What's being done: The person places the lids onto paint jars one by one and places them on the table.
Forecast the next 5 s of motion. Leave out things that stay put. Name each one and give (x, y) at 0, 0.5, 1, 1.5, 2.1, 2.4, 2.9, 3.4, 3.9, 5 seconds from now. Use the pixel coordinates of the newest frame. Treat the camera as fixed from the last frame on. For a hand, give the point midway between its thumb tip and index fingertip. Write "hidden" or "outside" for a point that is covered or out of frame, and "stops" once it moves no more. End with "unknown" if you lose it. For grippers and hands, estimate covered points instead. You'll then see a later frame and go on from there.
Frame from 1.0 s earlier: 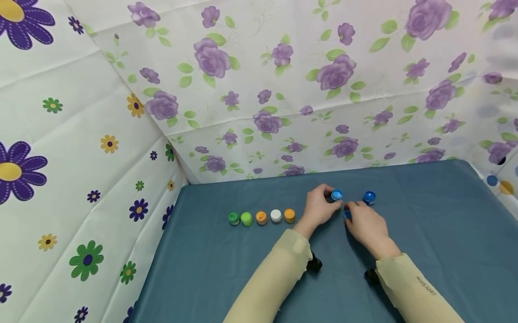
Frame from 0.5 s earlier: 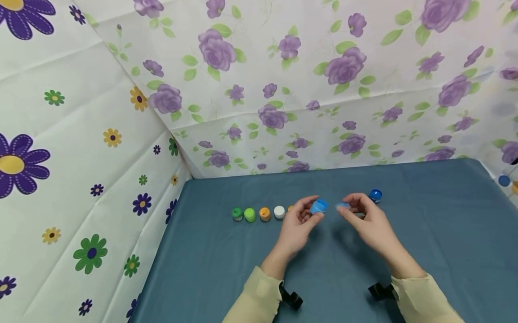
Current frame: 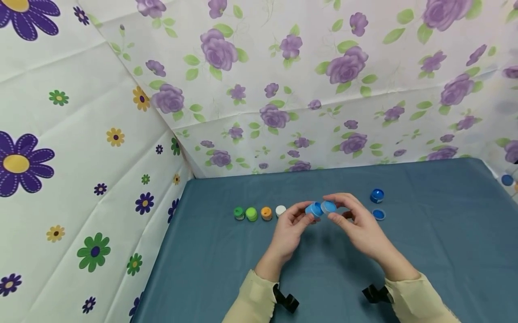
light blue paint jar: (314, 211) (316, 214) (317, 215) (318, 217) (316, 217) (318, 220) (318, 220) (319, 223) (321, 227) (308, 207)
light blue lid: (329, 207) (326, 212) (325, 215) (327, 215) (324, 216) (326, 217) (325, 217) (327, 220) (324, 225) (310, 203)
left hand: (310, 208) (312, 212) (314, 212) (316, 215) (314, 213) (316, 217) (315, 215) (320, 223) (323, 224) (309, 204)
right hand: (321, 204) (320, 210) (320, 212) (320, 217) (322, 214) (323, 218) (323, 214) (322, 220) (325, 222) (344, 209)

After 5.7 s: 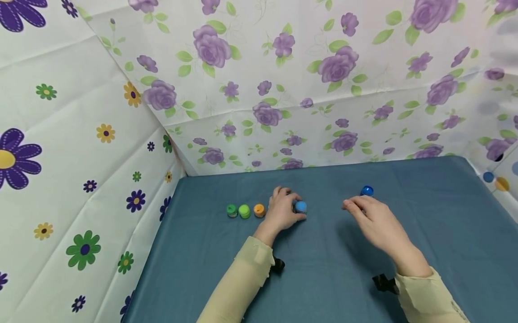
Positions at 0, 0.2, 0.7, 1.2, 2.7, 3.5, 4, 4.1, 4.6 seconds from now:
dark blue paint jar: (367, 191) (367, 191) (367, 191) (368, 191) (310, 204) (313, 209) (315, 211) (315, 211) (319, 213)
dark blue lid: (369, 210) (369, 210) (369, 210) (369, 210) (368, 210) (323, 203) (323, 208) (324, 208) (327, 211)
left hand: (300, 205) (308, 197) (347, 188) (361, 190) (310, 204) (312, 207) (314, 208) (314, 210) (317, 213)
right hand: (339, 203) (351, 203) (370, 202) (371, 205) (355, 206) (316, 200) (317, 207) stops

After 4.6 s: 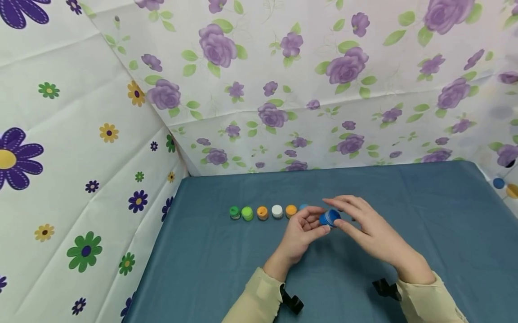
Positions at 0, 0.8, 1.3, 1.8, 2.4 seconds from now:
right hand: (325, 209) (326, 209) (327, 218) stops

